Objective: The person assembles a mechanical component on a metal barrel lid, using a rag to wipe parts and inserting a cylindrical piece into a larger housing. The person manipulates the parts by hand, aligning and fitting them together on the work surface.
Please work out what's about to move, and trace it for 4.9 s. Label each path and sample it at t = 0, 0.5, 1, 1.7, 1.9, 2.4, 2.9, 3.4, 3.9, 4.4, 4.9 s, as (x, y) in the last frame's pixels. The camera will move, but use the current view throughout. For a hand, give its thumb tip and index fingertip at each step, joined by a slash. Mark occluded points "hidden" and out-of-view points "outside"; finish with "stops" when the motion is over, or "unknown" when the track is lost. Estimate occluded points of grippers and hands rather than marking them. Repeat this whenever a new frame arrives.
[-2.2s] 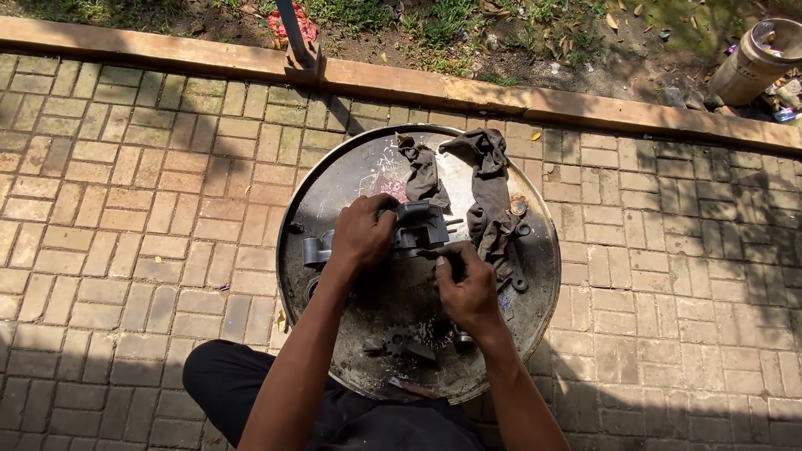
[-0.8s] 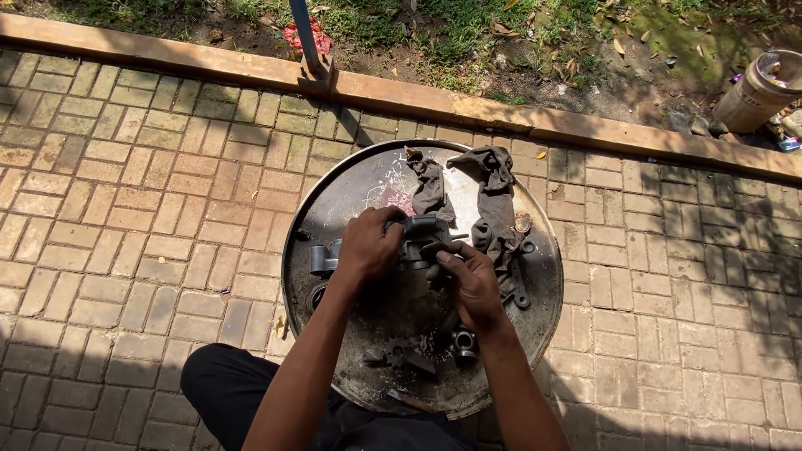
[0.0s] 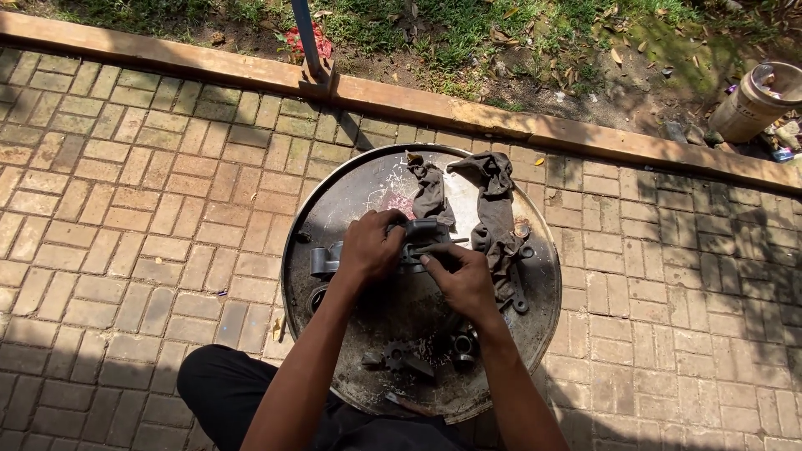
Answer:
small dark wiping scrap: (434, 256) (423, 254) (421, 257) (422, 253) (425, 243) (424, 245) (425, 247) (424, 251) (423, 253) (425, 256) (441, 280)
right hand: (423, 254)/(424, 249) (408, 256)/(408, 259) (407, 257)/(405, 261) (411, 252)/(411, 256) (413, 247)/(411, 252) (410, 250)/(411, 254) (411, 252)/(411, 255) (410, 256)/(409, 260) (410, 258)/(409, 262) (411, 258)/(409, 261) (429, 282)/(429, 272)

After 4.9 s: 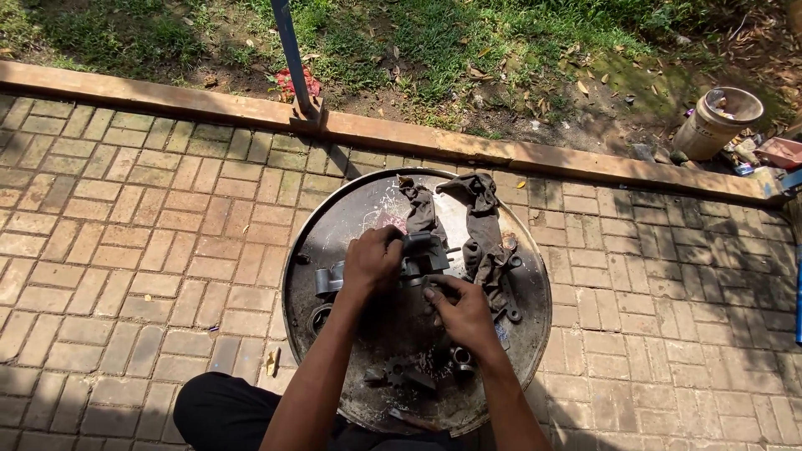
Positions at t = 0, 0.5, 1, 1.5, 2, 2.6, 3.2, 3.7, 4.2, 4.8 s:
small dark wiping scrap: (439, 289) (422, 283) (422, 274) (421, 260) (420, 260) (422, 256) (424, 263) (424, 260) (426, 260) (425, 268)
right hand: (427, 291)/(427, 283) (416, 287)/(408, 279) (409, 276)/(409, 265) (409, 266)/(404, 260) (409, 267)/(411, 268) (410, 266)/(408, 266) (414, 267)/(410, 267) (416, 267)/(411, 267) stops

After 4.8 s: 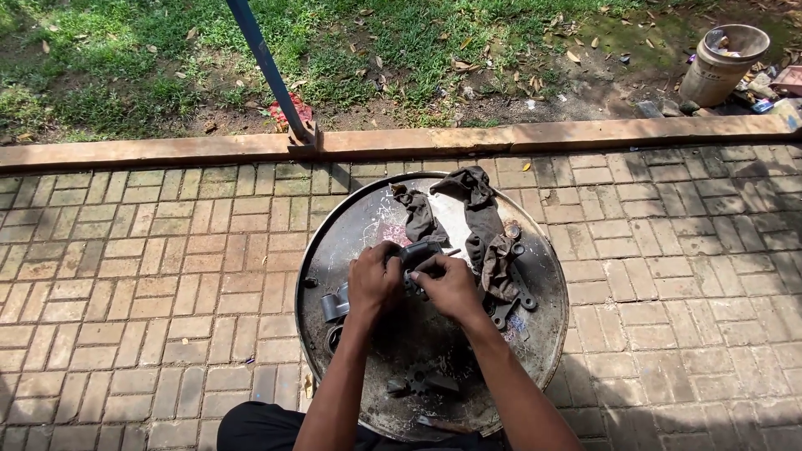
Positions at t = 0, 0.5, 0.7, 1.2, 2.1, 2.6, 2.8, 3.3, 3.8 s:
small dark wiping scrap: (425, 272) (422, 270) (422, 274) (422, 279) (418, 270) (450, 259) (447, 251) (420, 256) (422, 254)
right hand: (418, 276)/(417, 273) (407, 280)/(405, 277) (407, 283)/(405, 280) (407, 281)/(408, 280) (403, 269)/(408, 273) (434, 261)/(437, 264) (431, 255)/(435, 257) (414, 255)/(415, 261) (412, 255)/(414, 261)

